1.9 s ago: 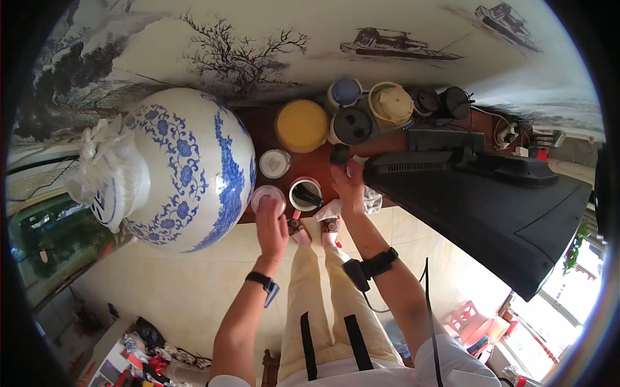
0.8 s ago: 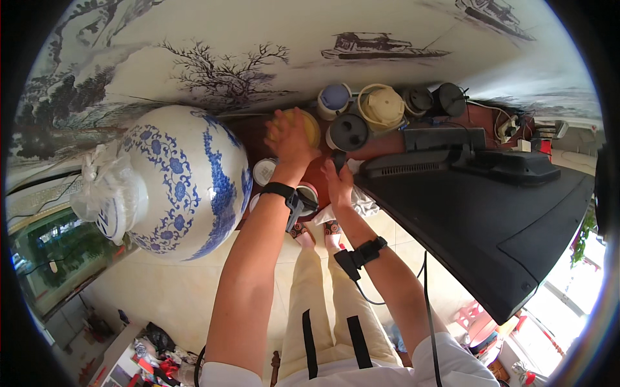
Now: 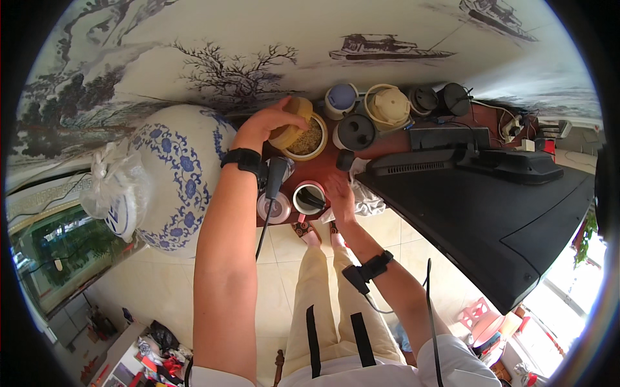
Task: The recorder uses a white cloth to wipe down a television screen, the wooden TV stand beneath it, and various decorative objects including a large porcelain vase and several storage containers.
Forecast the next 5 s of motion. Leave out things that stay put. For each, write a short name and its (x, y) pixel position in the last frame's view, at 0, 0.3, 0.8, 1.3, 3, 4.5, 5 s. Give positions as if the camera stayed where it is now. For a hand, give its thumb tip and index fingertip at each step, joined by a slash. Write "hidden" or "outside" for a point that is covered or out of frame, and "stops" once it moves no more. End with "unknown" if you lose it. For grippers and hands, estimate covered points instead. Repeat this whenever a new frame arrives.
round yellow lid: (292, 122) (294, 120) (305, 132) (306, 133) (305, 135) (293, 249) (287, 239)
round white storage tub: (304, 138) (304, 138) (304, 138) (306, 136) (304, 140) (291, 243) (287, 231)
left hand: (303, 126)/(293, 101) (304, 125)/(295, 100) (318, 152)/(303, 108) (314, 148)/(303, 108) (294, 119)/(272, 109) (276, 252)/(275, 248) (274, 240)/(271, 235)
right hand: (328, 182)/(329, 174) (322, 172)/(327, 161) (322, 164)/(322, 158) (323, 144)/(318, 149) (316, 161)/(328, 143) (293, 253)/(301, 244) (287, 243)/(295, 235)

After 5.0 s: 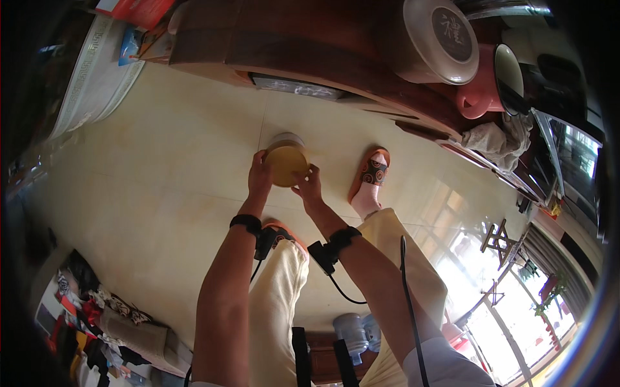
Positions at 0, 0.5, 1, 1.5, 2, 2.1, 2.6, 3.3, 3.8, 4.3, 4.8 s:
white cloth: (502, 141) (502, 141) (428, 176) (306, 207) (288, 152) (293, 145) (298, 160) (302, 158) (287, 170) (299, 146) (258, 203)
left hand: (270, 160)/(264, 151) (292, 178)/(280, 159) (370, 220)/(359, 190) (292, 203)/(303, 196) (265, 182)/(278, 176) (268, 182)/(280, 176) (267, 184)/(286, 179) (275, 189)/(283, 183) (264, 194)/(283, 185) (282, 170)/(271, 154) (236, 178)/(236, 168)
right hand: (291, 172)/(305, 163) (497, 176)/(519, 165) (431, 218)/(439, 206) (312, 204)/(310, 194) (295, 163)/(275, 147) (302, 151)/(290, 134) (311, 191)/(297, 186) (303, 168)/(290, 150) (300, 203)/(289, 200) (308, 171)/(292, 149) (271, 207)/(272, 179)

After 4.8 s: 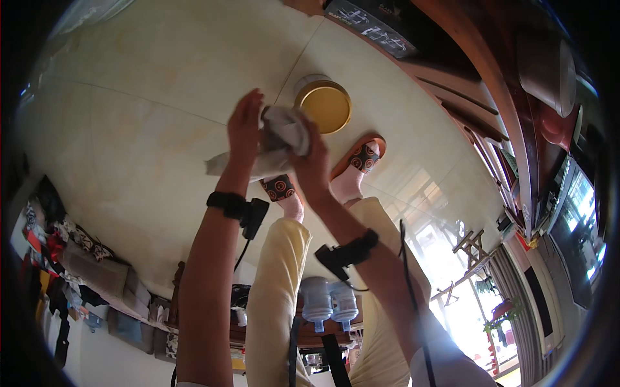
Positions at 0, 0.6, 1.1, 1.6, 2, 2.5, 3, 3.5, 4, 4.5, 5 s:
white cloth: (277, 138) (303, 117) (310, 92) (332, 133) (349, 155) (537, 211) (538, 135) (545, 82) (545, 54) (540, 22) (549, 31)
left hand: (258, 102)/(258, 92) (287, 131)/(294, 132) (286, 138)/(288, 138) (302, 130)/(300, 128) (337, 162)/(333, 154) (507, 212)/(503, 165) (567, 170)/(571, 125) unknown
right hand: (294, 147)/(306, 113) (314, 152)/(300, 143) (320, 105)/(309, 91) (329, 140)/(349, 127) (356, 189)/(368, 156) (528, 241)/(543, 222) (531, 144)/(538, 125) (534, 89)/(536, 76) (541, 54)/(542, 50) (523, 12)/outside unknown

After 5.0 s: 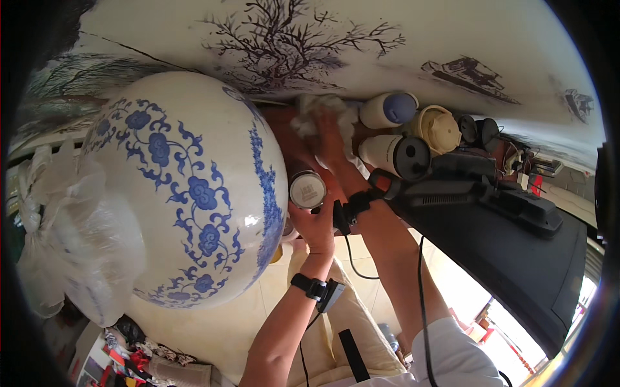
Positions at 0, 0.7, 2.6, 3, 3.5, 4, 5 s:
white cloth: (325, 120) (301, 148) (313, 156) (338, 194) (344, 192) (346, 176) (331, 178)
clear bottle with silver cap: (308, 191) (337, 147) (369, 108) stops
pink mug with white interior: hidden hidden (329, 212) (328, 156) (321, 121) stops
left hand: (330, 192)/(293, 183) (359, 157)/(316, 131) (335, 229)/(330, 192) (341, 168)/(328, 130) (335, 132)/(317, 99) (320, 243)/(294, 223) (305, 244)/(271, 218)
right hand: (311, 137)/(314, 114) (336, 175)/(333, 160) (322, 181)/(308, 170) (329, 212)/(316, 200) (333, 221)/(321, 210) (334, 200)/(336, 178) (326, 203)/(322, 182)

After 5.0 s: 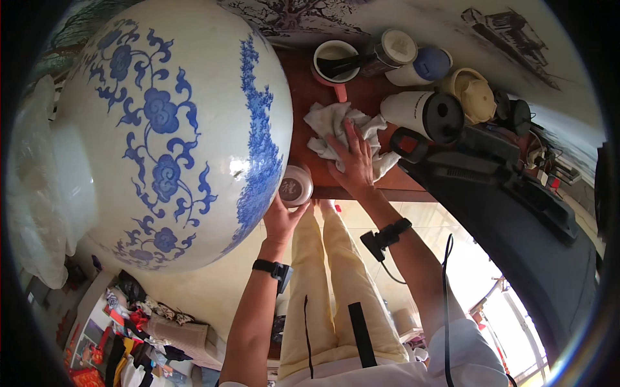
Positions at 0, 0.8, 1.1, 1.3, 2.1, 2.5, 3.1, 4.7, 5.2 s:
white cloth: (344, 135) (351, 151) (365, 141) (362, 159) (312, 162) (312, 186) (325, 126) (325, 126) (327, 120)
pale pink tea canister: (294, 186) (283, 230) (306, 184) (312, 182) hidden hidden (312, 190) (277, 182) (277, 182)
white tumbler with black lid and handle: (424, 114) (424, 114) (424, 114) (424, 114) (424, 114) (424, 114) (424, 114) (394, 206) (394, 211)
left hand: (309, 206)/(273, 173) (296, 240)/(261, 213) (316, 199)/(286, 164) (321, 200)/(288, 161) (342, 210)/(307, 174) (344, 228)/(317, 182) (328, 214)/(295, 179) (307, 225)/(287, 213) (343, 146)/(343, 120)
right hand: (336, 163)/(334, 138) (350, 180)/(356, 150) (355, 174)/(352, 154) (360, 178)/(363, 161) (322, 173)/(332, 148) (316, 193)/(317, 163) (358, 184)/(379, 154) (384, 243)/(386, 238) (386, 247)/(389, 238)

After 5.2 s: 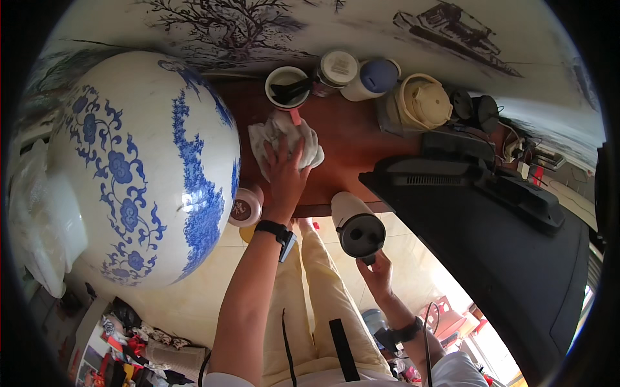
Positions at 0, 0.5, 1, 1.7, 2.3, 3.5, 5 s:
white cloth: (286, 143) (335, 128) (359, 131) (330, 193) (342, 182) (365, 150) (348, 190)
white tumbler with black lid and handle: (356, 225) (363, 239) (365, 243) (366, 252) (374, 258) (376, 265) (372, 269)
left hand: (304, 167)/(301, 142) (341, 152)/(346, 131) (361, 147)/(374, 128) (335, 205)/(345, 198) (346, 205)/(358, 194) (360, 174)/(374, 157) (353, 189)/(353, 181)
right hand: (357, 260)/(358, 251) (363, 273)/(365, 263) (366, 280)/(368, 267) (371, 284)/(372, 274) (379, 291)/(380, 283) (376, 299)/(379, 292) (375, 302)/(375, 295)

